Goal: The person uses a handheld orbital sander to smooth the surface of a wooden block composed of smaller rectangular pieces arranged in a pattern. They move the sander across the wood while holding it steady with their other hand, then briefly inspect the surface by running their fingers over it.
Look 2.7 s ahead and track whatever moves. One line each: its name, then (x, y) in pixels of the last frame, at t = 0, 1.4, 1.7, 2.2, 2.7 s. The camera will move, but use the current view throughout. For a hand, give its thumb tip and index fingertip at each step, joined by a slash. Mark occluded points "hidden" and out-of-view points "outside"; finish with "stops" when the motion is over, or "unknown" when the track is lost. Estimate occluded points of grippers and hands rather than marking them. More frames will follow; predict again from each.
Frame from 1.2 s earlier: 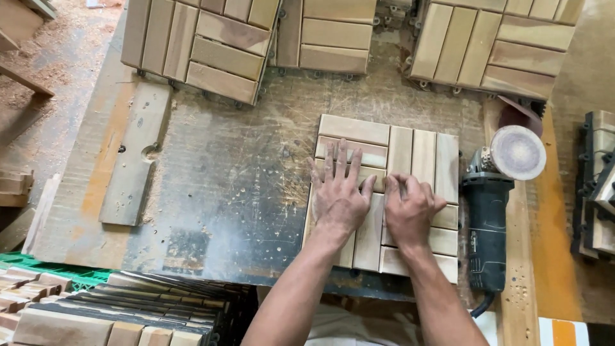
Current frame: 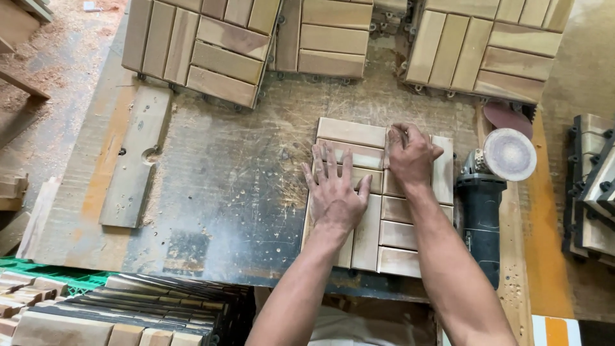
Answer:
small piece of sandpaper: (403, 138) (401, 148) (396, 222) (403, 266) (402, 139)
right hand: (391, 129)/(395, 126) (389, 140)/(391, 136) (384, 212)/(389, 205) (389, 255)/(391, 242) (390, 130)/(391, 131)

